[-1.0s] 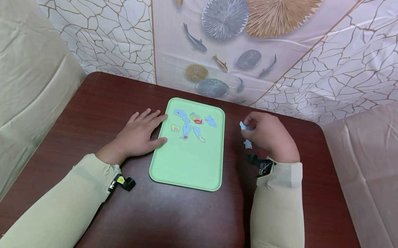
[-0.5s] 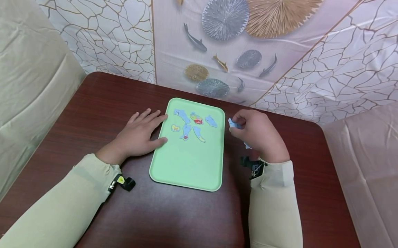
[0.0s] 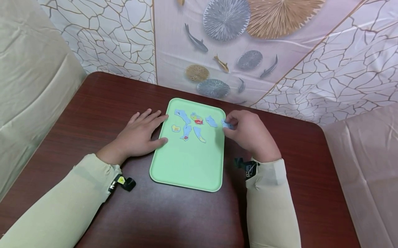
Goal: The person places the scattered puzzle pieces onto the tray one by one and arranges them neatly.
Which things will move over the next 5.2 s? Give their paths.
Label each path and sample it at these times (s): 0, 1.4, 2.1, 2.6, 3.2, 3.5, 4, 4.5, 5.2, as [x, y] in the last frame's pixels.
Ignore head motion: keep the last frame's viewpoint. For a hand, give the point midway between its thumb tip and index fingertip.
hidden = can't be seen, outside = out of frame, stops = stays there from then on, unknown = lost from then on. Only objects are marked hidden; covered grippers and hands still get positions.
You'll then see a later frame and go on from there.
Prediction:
larger light blue puzzle piece: [227, 125] [210, 133] stops
right hand: [230, 127] [213, 135] [214, 134] [225, 129] [247, 131] [250, 137] [250, 143] stops

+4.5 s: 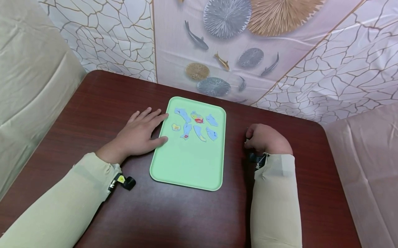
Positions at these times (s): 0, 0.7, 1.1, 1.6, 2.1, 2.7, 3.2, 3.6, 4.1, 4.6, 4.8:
small light blue puzzle piece: hidden [248, 138] [249, 131] [239, 125] [216, 125] [199, 128] [184, 133] [178, 137] [175, 139] stops
right hand: [252, 143] [253, 141] [251, 133] [240, 126] [218, 127] [201, 128] [187, 133] [180, 137] [178, 139] stops

